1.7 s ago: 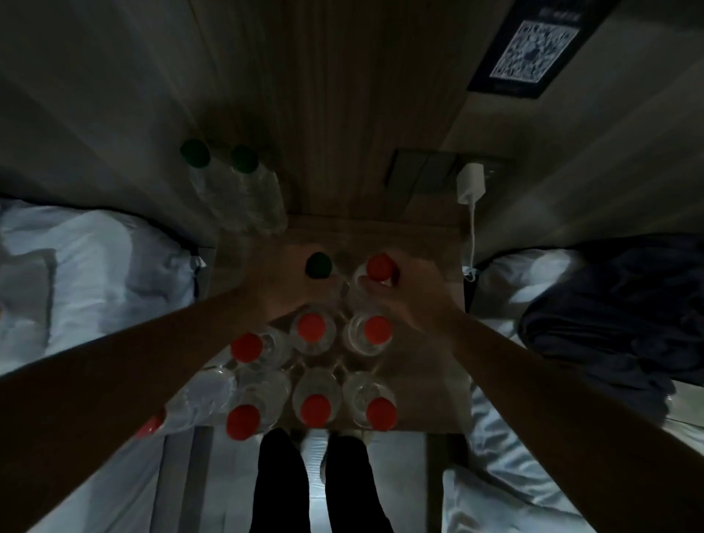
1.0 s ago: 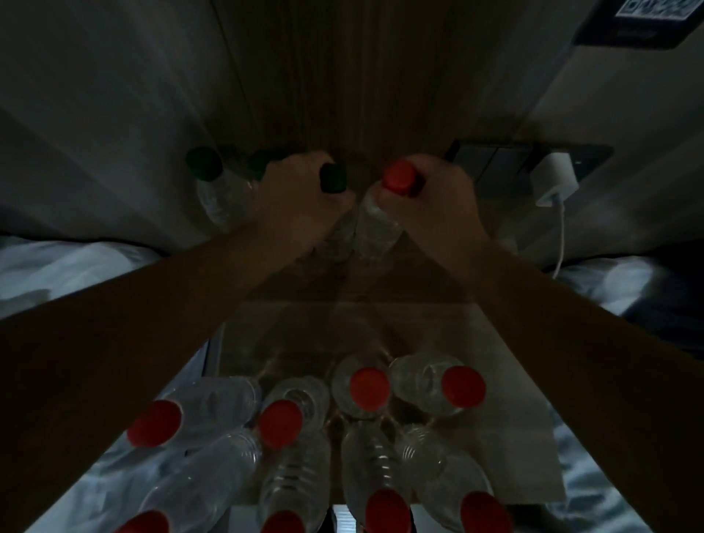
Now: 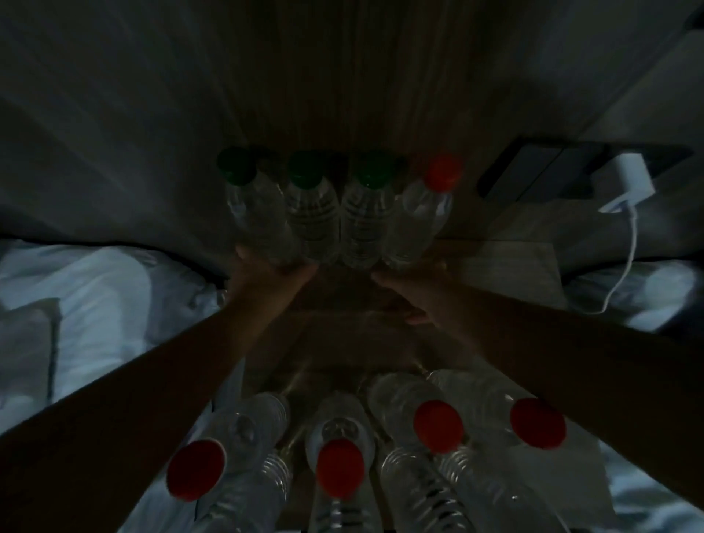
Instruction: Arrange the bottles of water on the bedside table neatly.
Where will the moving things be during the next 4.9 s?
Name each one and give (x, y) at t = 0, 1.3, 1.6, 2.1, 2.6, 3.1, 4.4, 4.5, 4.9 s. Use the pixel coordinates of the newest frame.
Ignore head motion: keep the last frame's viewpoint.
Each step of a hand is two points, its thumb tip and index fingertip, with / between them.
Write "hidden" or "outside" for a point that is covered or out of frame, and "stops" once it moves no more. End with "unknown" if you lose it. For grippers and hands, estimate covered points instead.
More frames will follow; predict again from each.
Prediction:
red-capped water bottle: (233, 440) (233, 440) (233, 440) (227, 447) (234, 320) (258, 259) (264, 263) stops
red-capped water bottle: (341, 440) (341, 440) (341, 440) (326, 441) (311, 324) (312, 266) (324, 262) stops
red-capped water bottle: (497, 409) (497, 409) (497, 409) (497, 409) (497, 409) (497, 409) (497, 409) (497, 409) (518, 427)
left hand: (323, 257)/(262, 239) (295, 311)/(296, 283) (272, 459)/(261, 387) (242, 485)/(228, 413) (247, 316)/(228, 276) (272, 248)/(254, 219) (401, 398)/(363, 345) (454, 421)/(409, 350) (474, 455)/(436, 373)
right hand: (363, 270)/(397, 261) (394, 285)/(388, 264) (305, 460)/(301, 368) (303, 473)/(301, 442) (287, 306)/(308, 291) (299, 240)/(310, 224) (474, 376)/(478, 331) (493, 398)/(497, 376) (503, 435)/(531, 427)

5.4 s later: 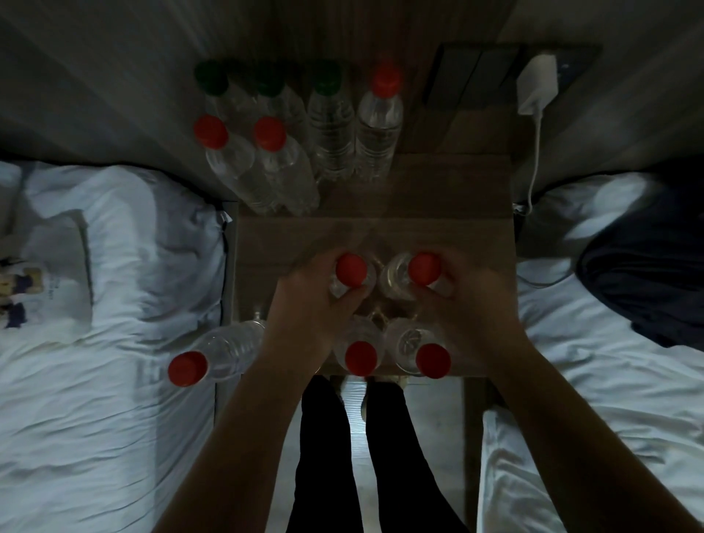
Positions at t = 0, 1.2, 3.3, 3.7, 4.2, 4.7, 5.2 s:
red-capped water bottle: (352, 275) (337, 170) (332, 165) stops
red-capped water bottle: (412, 275) (382, 171) stops
red-capped water bottle: (218, 353) (218, 353) (218, 353) (228, 370) (233, 353) (224, 284) (220, 213)
red-capped water bottle: (293, 351) (293, 351) (293, 351) (292, 364) (287, 358) (280, 290) (284, 222)
left hand: (372, 284)/(358, 254) (349, 149)/(339, 150) (225, 324)/(213, 289) (205, 409)/(199, 361) (214, 382)/(207, 339) (206, 282)/(203, 278) (201, 197)/(183, 214)
right hand: (404, 281)/(410, 254) (374, 157)/(379, 143) (278, 311)/(299, 243) (287, 422)/(285, 346) (264, 385)/(283, 348) (265, 294)/(270, 293) (266, 215)/(275, 207)

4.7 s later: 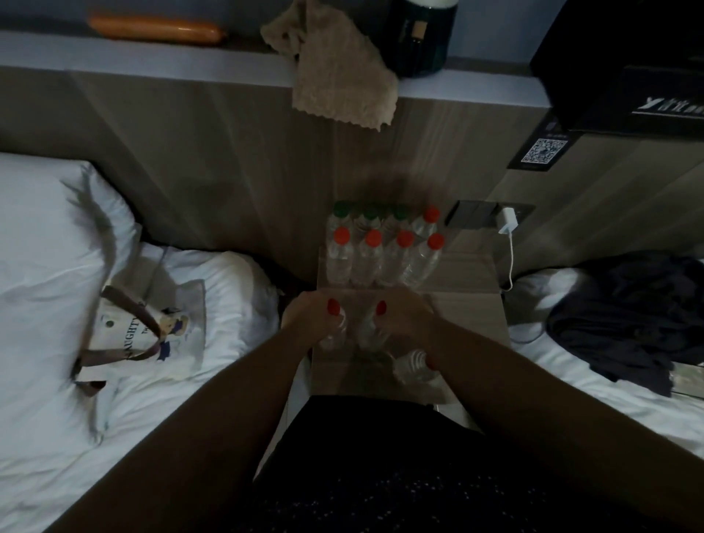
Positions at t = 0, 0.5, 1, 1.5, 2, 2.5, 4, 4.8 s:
red-capped water bottle: (333, 324) (337, 279) (340, 277) (339, 280) stops
red-capped water bottle: (373, 326) (371, 287) stops
red-capped water bottle: (414, 367) (414, 367) (414, 367) (414, 367) (414, 367) (414, 367) (411, 333) (400, 286)
red-capped water bottle: (459, 365) (459, 365) (459, 365) (459, 365) (459, 365) (459, 365) (446, 336) (429, 280)
left hand: (342, 315)/(333, 316) (342, 269)/(334, 277) (346, 268)/(342, 274) (350, 273)/(343, 264) (358, 286)/(332, 276) (434, 340)/(421, 327) (423, 320)/(415, 328) (410, 270)/(402, 260)
right hand: (377, 322)/(381, 322) (372, 280)/(378, 276) (363, 276)/(365, 272) (360, 281)/(368, 271) (388, 293)/(391, 279) (476, 335)/(471, 325) (444, 336)/(446, 322) (432, 275)/(433, 279)

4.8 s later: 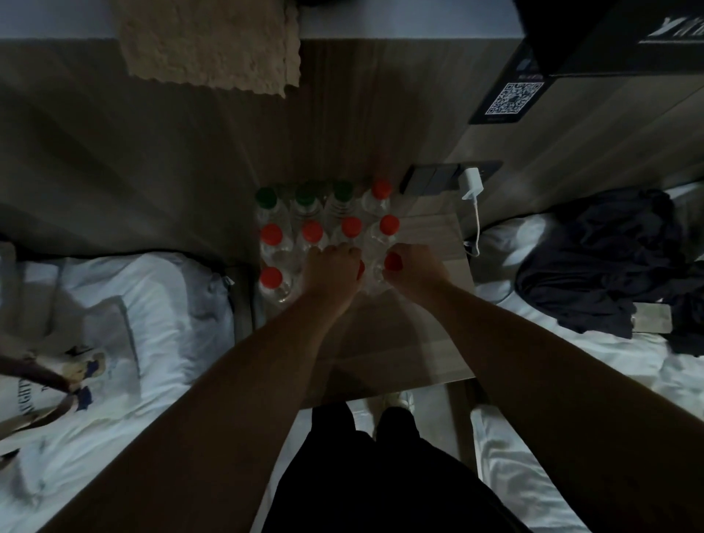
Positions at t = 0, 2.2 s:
left hand: (361, 265)/(351, 253) (313, 303)/(294, 304)
right hand: (387, 268)/(389, 273) (342, 306)/(383, 282)

